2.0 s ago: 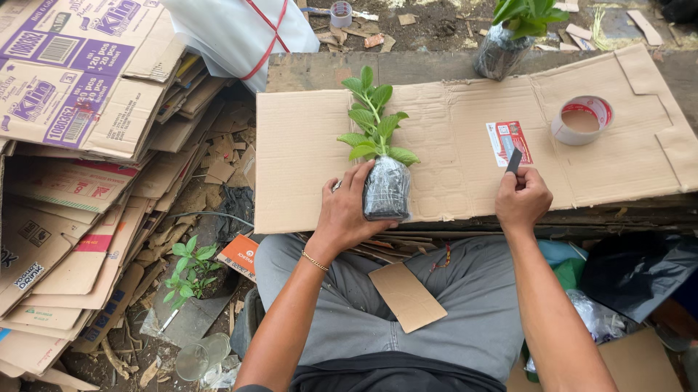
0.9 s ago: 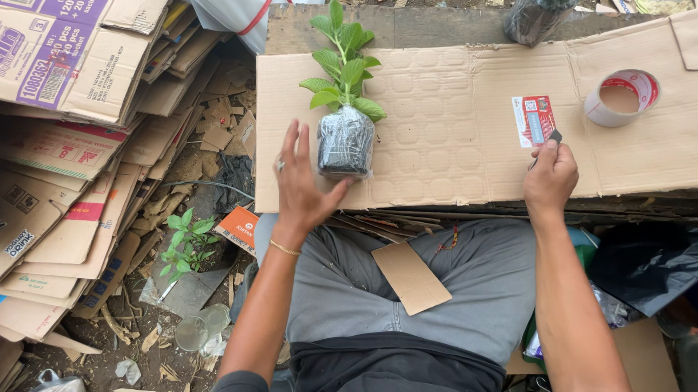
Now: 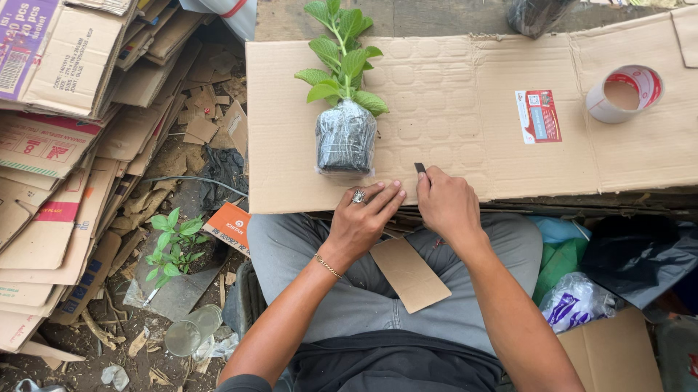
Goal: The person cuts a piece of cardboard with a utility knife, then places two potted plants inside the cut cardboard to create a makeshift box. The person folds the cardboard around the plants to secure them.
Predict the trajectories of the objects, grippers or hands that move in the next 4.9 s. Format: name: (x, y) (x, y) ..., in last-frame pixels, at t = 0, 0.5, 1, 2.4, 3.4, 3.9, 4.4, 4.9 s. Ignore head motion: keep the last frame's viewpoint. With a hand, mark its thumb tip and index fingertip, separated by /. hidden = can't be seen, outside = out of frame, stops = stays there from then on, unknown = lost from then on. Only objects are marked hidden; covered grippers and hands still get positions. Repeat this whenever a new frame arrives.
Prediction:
utility knife blade: (421, 171) (420, 170) (418, 172) (422, 200) (437, 246) (424, 243) (436, 147) (424, 109)
left hand: (384, 210)/(402, 192) (383, 208)/(399, 193) (385, 209)/(397, 195) (394, 208)/(394, 200) (395, 199)/(394, 191) (396, 191)/(394, 183) (390, 194)/(396, 177) (386, 193)/(395, 177)
right hand: (423, 175)/(429, 186) (420, 172)/(426, 181) (418, 176)/(425, 187) (419, 205)/(428, 218) (437, 247)/(445, 261) (426, 246)/(435, 261) (438, 147)/(441, 161) (425, 110)/(428, 127)

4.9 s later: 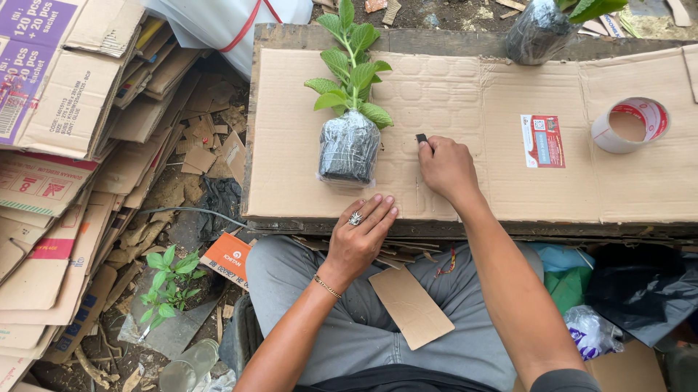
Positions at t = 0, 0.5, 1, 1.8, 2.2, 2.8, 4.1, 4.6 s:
utility knife blade: (422, 140) (423, 138) (419, 136) (423, 145) (423, 157) (424, 171) (421, 88) (414, 66)
right hand: (423, 142)/(427, 157) (423, 141)/(428, 153) (418, 139)/(422, 151) (423, 149)/(430, 161) (426, 163)/(432, 176) (426, 175)/(433, 189) (424, 90)/(427, 104) (416, 68)/(418, 79)

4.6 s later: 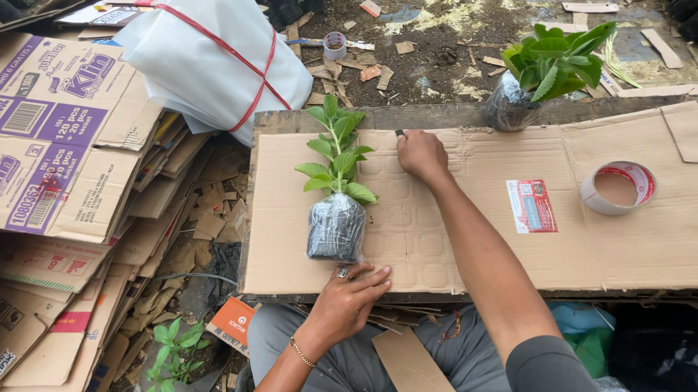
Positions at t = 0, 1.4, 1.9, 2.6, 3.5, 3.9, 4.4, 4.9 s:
utility knife blade: (400, 134) (416, 126) (414, 133) (415, 160) (419, 184) (420, 195) (435, 169) (415, 127)
right hand: (402, 136)/(406, 144) (420, 129)/(429, 134) (416, 139)/(429, 151) (419, 164)/(430, 176) (422, 189)/(432, 202) (425, 200)/(435, 212) (437, 171)/(444, 189) (413, 127)/(424, 131)

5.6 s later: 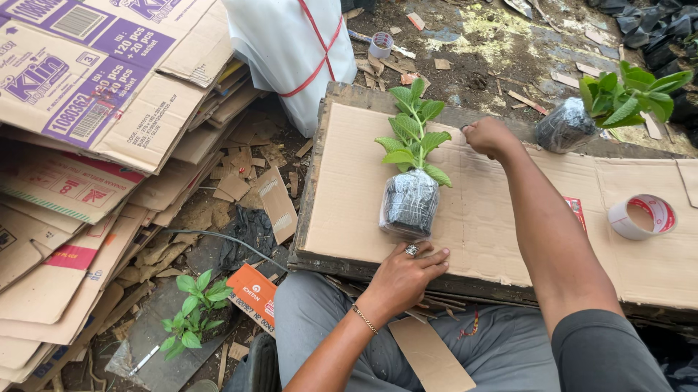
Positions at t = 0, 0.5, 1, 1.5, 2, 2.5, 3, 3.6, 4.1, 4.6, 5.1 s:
utility knife blade: (466, 130) (467, 134) (466, 130) (465, 137) (464, 154) (464, 166) (465, 183) (466, 202) (464, 223) (462, 237) (466, 280)
right hand: (465, 131)/(472, 144) (466, 135)/(470, 148) (466, 129)/(475, 136) (466, 139)/(479, 153) (467, 157)/(477, 171) (466, 168)/(472, 177) (467, 187)/(472, 193) (468, 206)/(472, 214) (468, 227)/(471, 236) (465, 242)/(470, 254) (462, 287)/(465, 294)

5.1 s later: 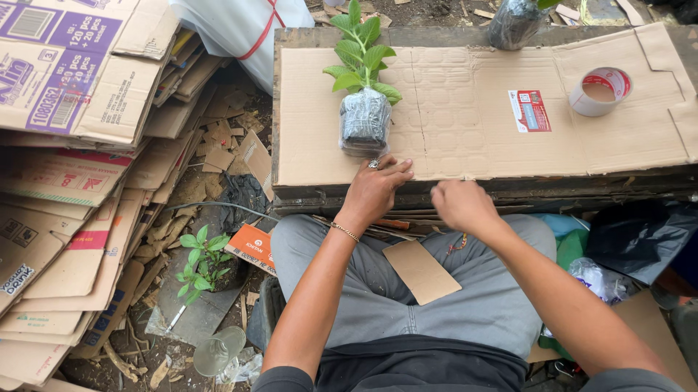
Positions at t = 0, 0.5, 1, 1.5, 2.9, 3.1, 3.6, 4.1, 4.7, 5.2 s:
slender seedling in plastic-wrapped pot: (365, 101) (365, 101) (365, 101) (365, 101) (365, 101) (365, 101) (365, 101) (365, 101) (428, 107) (436, 99)
utility knife blade: (436, 187) (428, 220) (508, 191) (507, 189) (492, 178) (502, 179) (511, 163) (519, 163) (517, 164) (535, 177)
left hand: (392, 185)/(409, 176) (394, 185)/(406, 176) (408, 191)/(408, 171) (407, 184)/(416, 164) (398, 188)/(414, 166) (400, 187)/(415, 165) (411, 188)/(419, 165) (368, 136)/(329, 120) (442, 127)/(411, 135) (329, 140)/(323, 110)
right hand: (432, 193)/(439, 201) (428, 221)/(436, 233) (512, 182)/(501, 186) (512, 182)/(503, 184) (493, 173)/(485, 175) (503, 178)/(496, 180) (512, 162)/(505, 172) (520, 164)/(515, 174) (517, 165)/(512, 174) (535, 170)/(527, 176)

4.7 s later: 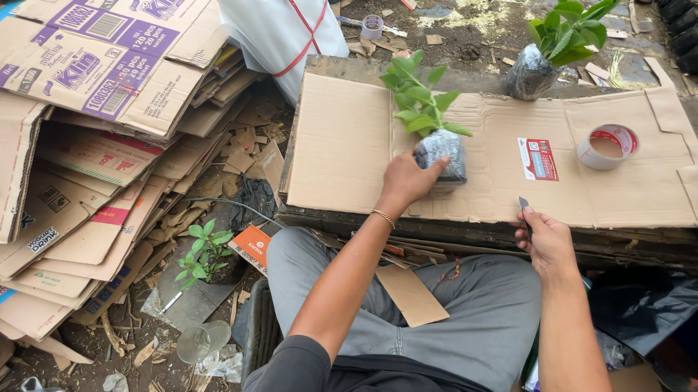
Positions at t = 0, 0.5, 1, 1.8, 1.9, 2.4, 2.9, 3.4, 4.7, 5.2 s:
bushy seedling in plastic-wrapped pot: (542, 60) (542, 60) (542, 60) (542, 60) (542, 60) (542, 83) (541, 95) (550, 99) stops
utility knife blade: (525, 208) (538, 223) (490, 183) (480, 154) (480, 154) (480, 154) (480, 154) (493, 169) (344, 186) (339, 181)
long cardboard sheet with red label: (486, 158) (489, 150) (480, 159) (495, 148) (495, 148) (489, 151) (493, 145) (495, 150) (468, 142) (468, 142)
left hand: (449, 160)/(420, 164) (340, 158)/(338, 130) (340, 157)/(332, 126) (342, 155)/(332, 123) (342, 156)/(332, 124) (343, 157)/(332, 123) (344, 158)/(329, 125) (335, 151)/(338, 129) (356, 172)/(340, 123) (355, 173)/(340, 123)
right hand: (527, 209)/(520, 217) (542, 217)/(534, 221) (492, 189)/(497, 184) (505, 125)/(517, 123) (510, 99)/(555, 88) (517, 91)/(563, 77) (518, 121)/(569, 105) (497, 175)/(507, 178) (364, 197)/(372, 206) (359, 194)/(368, 202)

